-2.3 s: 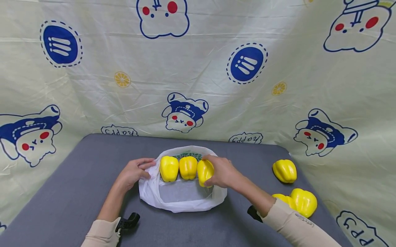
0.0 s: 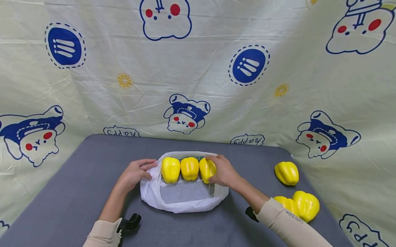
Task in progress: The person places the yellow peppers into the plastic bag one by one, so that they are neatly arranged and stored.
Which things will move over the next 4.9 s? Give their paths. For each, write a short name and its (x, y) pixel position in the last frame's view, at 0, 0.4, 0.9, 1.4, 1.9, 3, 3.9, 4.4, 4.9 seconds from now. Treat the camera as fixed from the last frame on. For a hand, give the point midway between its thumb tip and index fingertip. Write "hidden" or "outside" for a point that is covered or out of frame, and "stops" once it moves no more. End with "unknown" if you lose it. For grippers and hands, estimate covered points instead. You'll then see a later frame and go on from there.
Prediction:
right hand: (214, 169) (214, 170) (214, 169) (216, 168) (214, 167) (219, 163) (236, 167) (248, 173) (259, 179)

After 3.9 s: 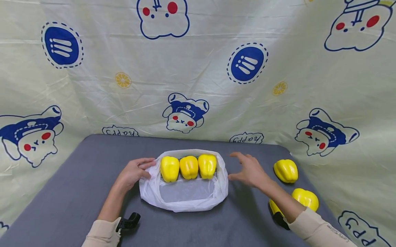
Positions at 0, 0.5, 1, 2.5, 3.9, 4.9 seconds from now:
yellow bell pepper: (280, 207) (280, 207) (280, 207) (283, 208) (278, 203) (275, 200)
right hand: (236, 165) (247, 171) (258, 177) (284, 206) (276, 196) (276, 196)

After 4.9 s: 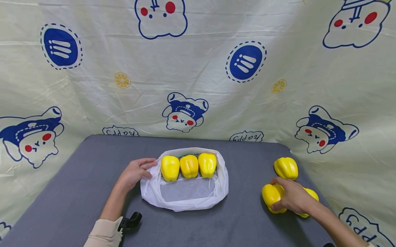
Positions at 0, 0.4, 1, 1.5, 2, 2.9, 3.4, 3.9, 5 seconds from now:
yellow bell pepper: (274, 198) (271, 195) (258, 180) (244, 168) (229, 165) (198, 172) (188, 175) (184, 182) (174, 191)
right hand: (276, 194) (273, 191) (260, 177) (247, 165) (232, 162) (201, 170) (191, 173) (188, 179) (179, 188)

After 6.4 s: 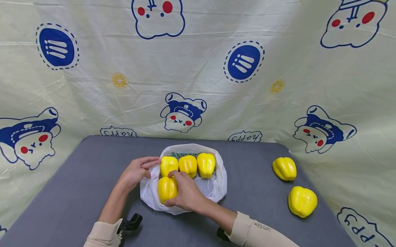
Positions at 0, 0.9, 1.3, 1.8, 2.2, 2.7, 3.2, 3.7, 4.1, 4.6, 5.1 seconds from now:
right hand: (174, 188) (183, 179) (203, 174) (231, 167) (252, 165) (271, 169) (286, 177) (297, 185) (304, 195) stops

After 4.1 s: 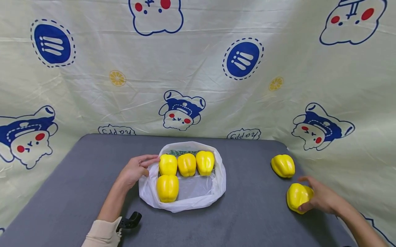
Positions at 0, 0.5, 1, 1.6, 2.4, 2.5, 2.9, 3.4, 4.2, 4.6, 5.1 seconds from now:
yellow bell pepper: (300, 198) (299, 197) (299, 197) (298, 196) (297, 195) (297, 194) (291, 188) (277, 182) (250, 170) (237, 167) (223, 162)
right hand: (303, 192) (303, 195) (304, 194) (302, 193) (299, 191) (299, 190) (294, 185) (280, 179) (253, 168) (241, 164) (228, 161)

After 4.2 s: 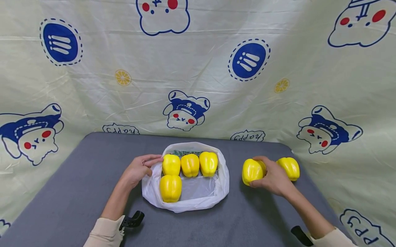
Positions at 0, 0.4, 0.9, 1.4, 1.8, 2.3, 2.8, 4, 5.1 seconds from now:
yellow bell pepper: (254, 172) (241, 169) (227, 164) (210, 170) (203, 175) (197, 182) (194, 188) stops
right hand: (257, 171) (245, 166) (232, 162) (216, 167) (207, 173) (201, 179) (198, 186) stops

